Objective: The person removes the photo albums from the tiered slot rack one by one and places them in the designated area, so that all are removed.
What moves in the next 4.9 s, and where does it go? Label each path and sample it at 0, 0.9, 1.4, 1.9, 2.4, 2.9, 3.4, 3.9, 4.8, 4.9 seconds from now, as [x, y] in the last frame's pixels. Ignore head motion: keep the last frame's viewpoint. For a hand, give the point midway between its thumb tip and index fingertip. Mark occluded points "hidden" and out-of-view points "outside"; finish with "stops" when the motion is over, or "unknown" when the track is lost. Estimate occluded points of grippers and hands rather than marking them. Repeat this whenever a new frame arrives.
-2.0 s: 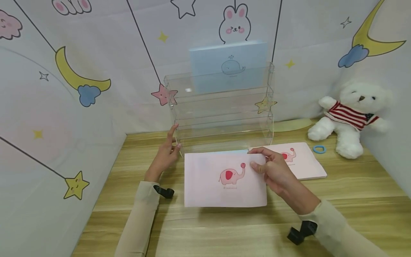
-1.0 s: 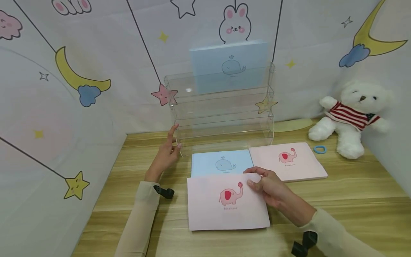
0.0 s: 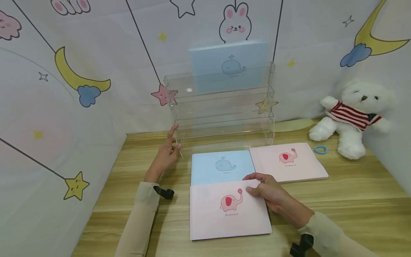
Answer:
right hand: [240, 184] [240, 189] [251, 182] [254, 165] [254, 145] [260, 114] [260, 84] [259, 64] [256, 48] [257, 48]

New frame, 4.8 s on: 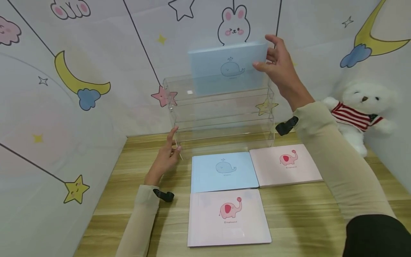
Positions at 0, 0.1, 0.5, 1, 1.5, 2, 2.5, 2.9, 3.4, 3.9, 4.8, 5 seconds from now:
blue whale photo album: [228, 70] [228, 70] [227, 69] [227, 70] [227, 71] [228, 69] [230, 54] [235, 44] [242, 52] [255, 68] [273, 105] [280, 113]
right hand: [255, 50] [256, 50] [251, 51] [244, 52] [244, 52] [245, 47] [252, 33] [261, 23] [268, 31] [283, 45] [305, 83] [311, 93]

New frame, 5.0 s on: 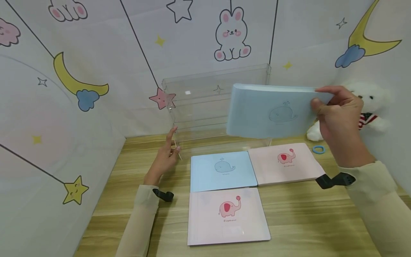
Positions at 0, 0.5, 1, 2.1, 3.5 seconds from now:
blue whale photo album: [276, 113] [285, 131] [293, 140] [307, 172] [307, 205]
right hand: [306, 93] [311, 112] [319, 124] [332, 143] [313, 176]

